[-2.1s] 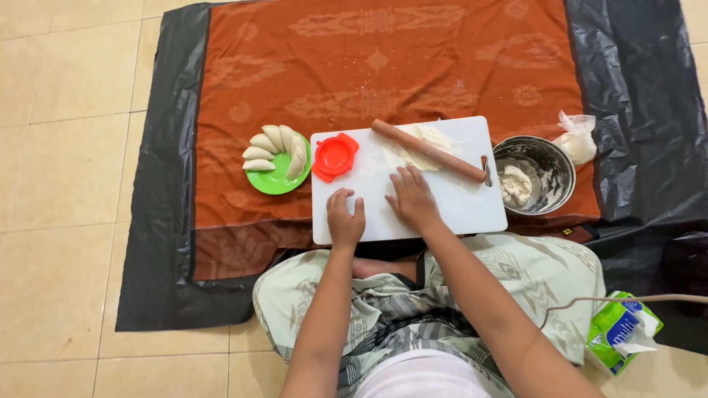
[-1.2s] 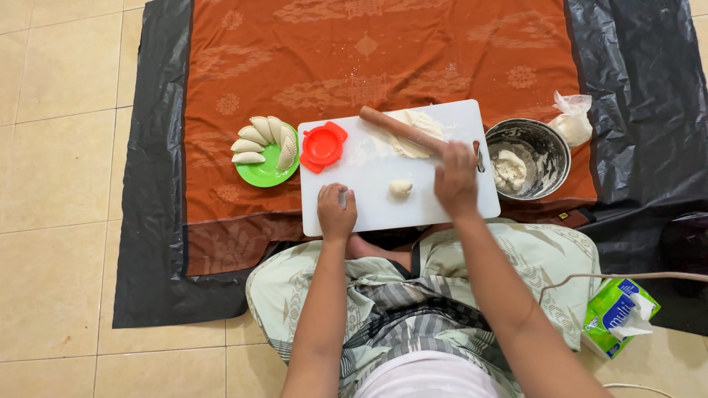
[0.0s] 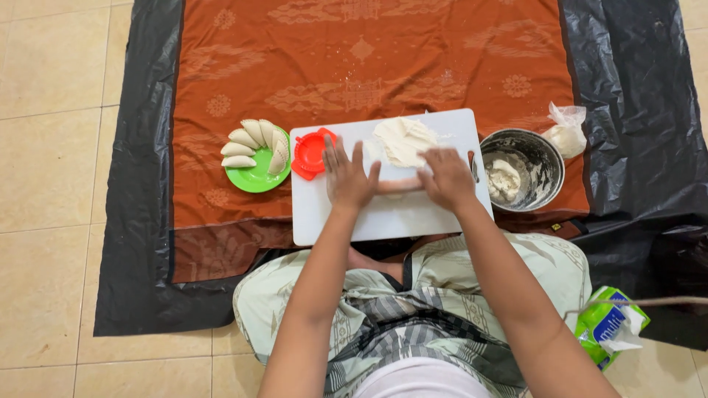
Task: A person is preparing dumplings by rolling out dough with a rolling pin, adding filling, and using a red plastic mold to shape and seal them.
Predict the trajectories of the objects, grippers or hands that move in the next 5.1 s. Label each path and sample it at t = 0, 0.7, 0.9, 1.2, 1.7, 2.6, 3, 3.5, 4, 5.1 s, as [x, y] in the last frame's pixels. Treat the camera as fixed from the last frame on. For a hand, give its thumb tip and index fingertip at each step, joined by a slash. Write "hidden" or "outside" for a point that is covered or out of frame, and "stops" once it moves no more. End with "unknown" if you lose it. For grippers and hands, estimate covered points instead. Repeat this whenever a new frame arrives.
wooden rolling pin: [396, 186] [396, 193] [393, 179] [392, 189] [392, 173] [430, 148] [426, 151] [425, 152] stops
small piece of dough: [395, 193] [391, 187] [392, 186] [390, 182] [388, 183] [396, 174] [397, 182] [345, 178] stops
left hand: [380, 163]/[359, 145] [381, 178]/[355, 157] [377, 153]/[352, 135] [377, 174]/[355, 156] [376, 149]/[354, 132] [407, 181]/[389, 157] [398, 173]/[393, 168] [348, 177]/[340, 166] [394, 169]/[392, 146] [448, 207]/[429, 176]
right hand: [419, 171]/[420, 155] [416, 172]/[422, 153] [413, 144]/[421, 132] [411, 178]/[418, 161] [410, 142]/[419, 132] [446, 179]/[463, 168] [446, 180]/[460, 170] [445, 182]/[459, 172] stops

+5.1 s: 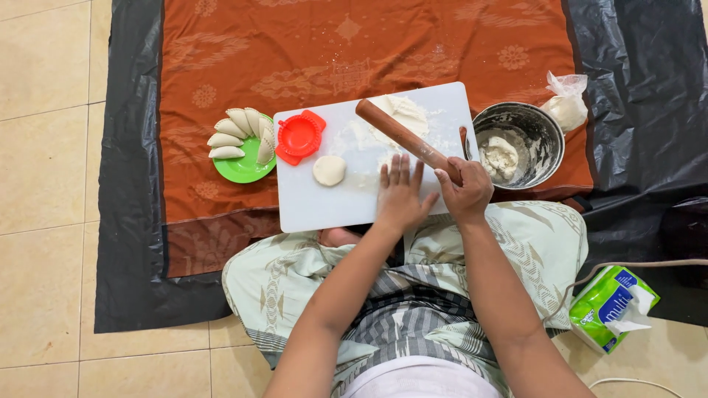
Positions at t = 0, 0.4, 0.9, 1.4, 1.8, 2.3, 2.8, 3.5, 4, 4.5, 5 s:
wooden rolling pin: [410, 142] [409, 141] [409, 143] [411, 146] [414, 139] [414, 141] [413, 141] [414, 141] [414, 141] [411, 142] [393, 168]
small piece of dough: [329, 170] [329, 170] [329, 170] [329, 170] [329, 170] [329, 170] [329, 170] [329, 170] [331, 170] [349, 174] [382, 181]
left hand: [440, 193]/[420, 162] [430, 211]/[423, 176] [417, 178]/[395, 152] [433, 168]/[402, 142] [415, 170]/[381, 144] [406, 184]/[381, 157] [385, 182]/[384, 161] [409, 197]/[373, 176] [342, 180]/[322, 161] [349, 171]/[334, 160] [363, 174]/[348, 157]
right hand: [434, 169]/[449, 160] [435, 170]/[448, 160] [435, 171]/[448, 162] [435, 171]/[450, 162] [438, 169]/[454, 160] [436, 171]/[453, 162] [435, 170]/[451, 163] [435, 169]/[451, 161] [438, 168]/[453, 161] [434, 170]/[451, 162] [423, 184]/[435, 179]

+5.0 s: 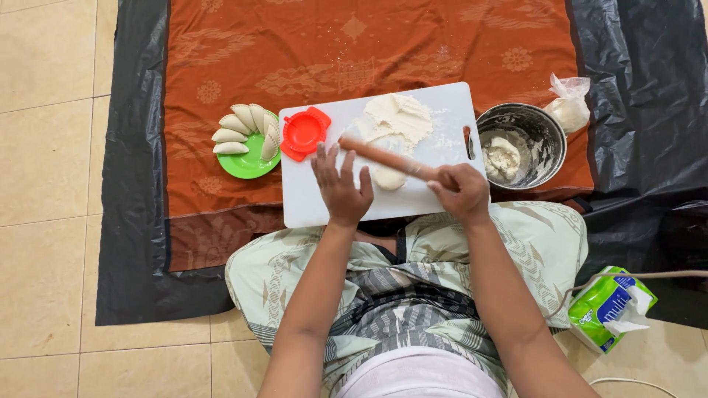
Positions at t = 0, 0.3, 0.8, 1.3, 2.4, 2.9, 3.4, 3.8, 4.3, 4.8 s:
wooden rolling pin: [398, 163] [387, 182] [387, 165] [386, 156] [387, 161] [390, 178] [387, 189] [388, 161] [386, 172] [388, 166]
small piece of dough: [388, 175] [390, 170] [389, 167] [387, 159] [389, 159] [391, 164] stops
left hand: [370, 167]/[355, 151] [380, 164]/[364, 144] [370, 137]/[350, 122] [375, 125]/[352, 104] [371, 136]/[355, 121] [375, 169]/[359, 151] [374, 186]/[358, 168] [371, 140]/[356, 120] [375, 153]/[355, 135] [368, 148]/[357, 130]
right hand: [428, 180]/[440, 174] [412, 183]/[420, 166] [409, 143]/[417, 120] [410, 118]/[422, 104] [408, 145]/[418, 125] [407, 184]/[412, 164] [415, 196]/[416, 178] [411, 142]/[415, 122] [414, 149]/[418, 135] [416, 154]/[435, 136]

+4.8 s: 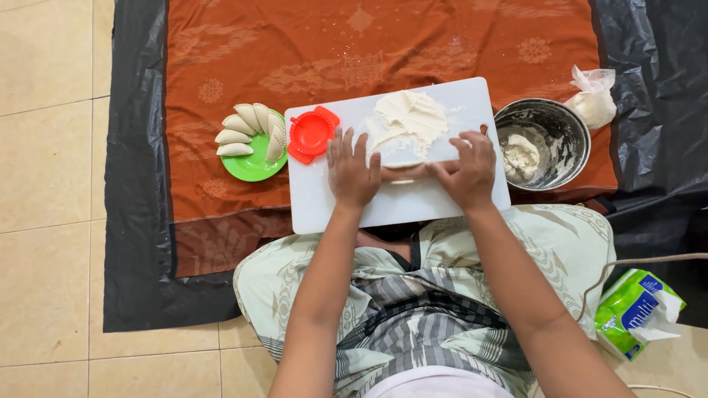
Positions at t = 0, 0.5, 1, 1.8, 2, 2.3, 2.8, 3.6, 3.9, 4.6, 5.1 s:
wooden rolling pin: [399, 172] [398, 167] [439, 124] [419, 186] [414, 167] [414, 171] [416, 160] [410, 157] [412, 172] [414, 167] [415, 158]
small piece of dough: [404, 172] [404, 163] [408, 159] [411, 174] [408, 177] [409, 176] [411, 174] [409, 175] [410, 171] stops
left hand: [379, 154]/[367, 135] [408, 190]/[406, 171] [411, 166]/[409, 164] [403, 178]/[387, 155] [400, 144]/[379, 123] [399, 152]/[376, 131] [398, 135]/[371, 113] [390, 125]/[366, 104] [392, 158]/[369, 138] [394, 154]/[372, 131] [395, 142]/[374, 118]
right hand: [430, 160]/[450, 140] [430, 171]/[431, 157] [461, 157]/[478, 141] [440, 191]/[445, 171] [438, 137]/[447, 113] [436, 149]/[443, 125] [441, 122]/[451, 100] [434, 113]/[446, 93] [432, 164]/[441, 141] [433, 145]/[446, 122] [433, 134]/[446, 109]

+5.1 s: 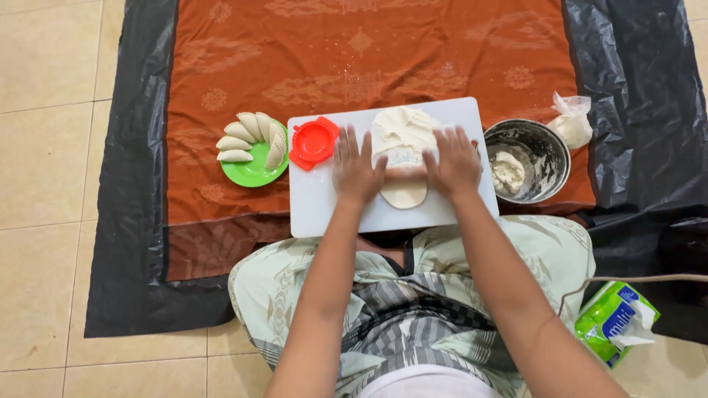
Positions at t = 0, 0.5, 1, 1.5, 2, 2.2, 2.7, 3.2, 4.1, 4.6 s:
wooden rolling pin: [405, 174] [401, 188] [403, 180] [404, 171] [403, 190] [400, 190] [401, 167] [400, 192] [465, 151] [459, 151]
small piece of dough: [404, 186] [400, 181] [404, 185] [402, 185] [404, 183] [402, 185] [401, 183] [401, 187] [404, 168] [396, 162]
left hand: [387, 158]/[368, 135] [388, 193]/[362, 166] [386, 174]/[365, 148] [389, 158]/[366, 133] [386, 198]/[367, 169] [385, 200]/[364, 170] [384, 161]/[364, 141] [400, 224]/[396, 206] [399, 170]/[403, 164] [382, 157]/[386, 150]
right hand: [423, 152]/[435, 130] [422, 191]/[431, 167] [424, 174]/[436, 155] [423, 157]/[445, 134] [423, 208]/[437, 179] [422, 204]/[437, 175] [419, 152]/[438, 128] [430, 203]/[433, 183] [474, 185]/[492, 174] [471, 185]/[486, 174]

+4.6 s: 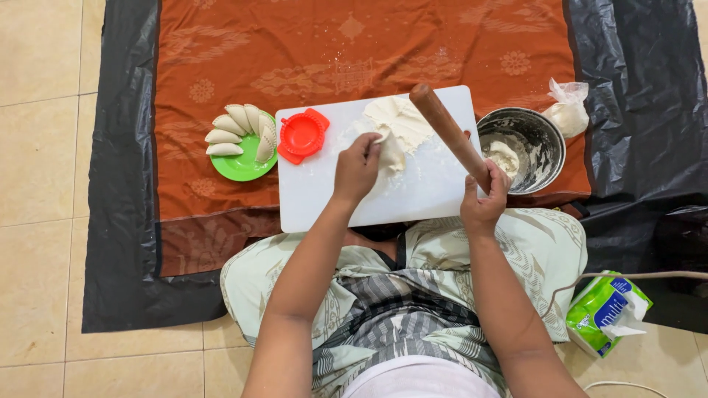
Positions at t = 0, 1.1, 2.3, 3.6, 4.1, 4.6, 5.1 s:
wooden rolling pin: [456, 138] [450, 138] [439, 144] [408, 163] [374, 169] [375, 175] [374, 167]
small piece of dough: [391, 151] [409, 171] [387, 176] [370, 176] [370, 168] [368, 162] [370, 169]
left hand: [376, 147]/[380, 138] [401, 171]/[394, 165] [369, 189]/[374, 185] [335, 173]/[321, 162] [358, 133]/[337, 115] [361, 163]/[338, 139] [355, 141]/[334, 121]
right hand: [467, 173]/[483, 161] [464, 175]/[481, 161] [461, 176]/[476, 163] [441, 186]/[448, 172] [400, 146]/[404, 128] [398, 177]/[404, 154] [397, 154]/[406, 135]

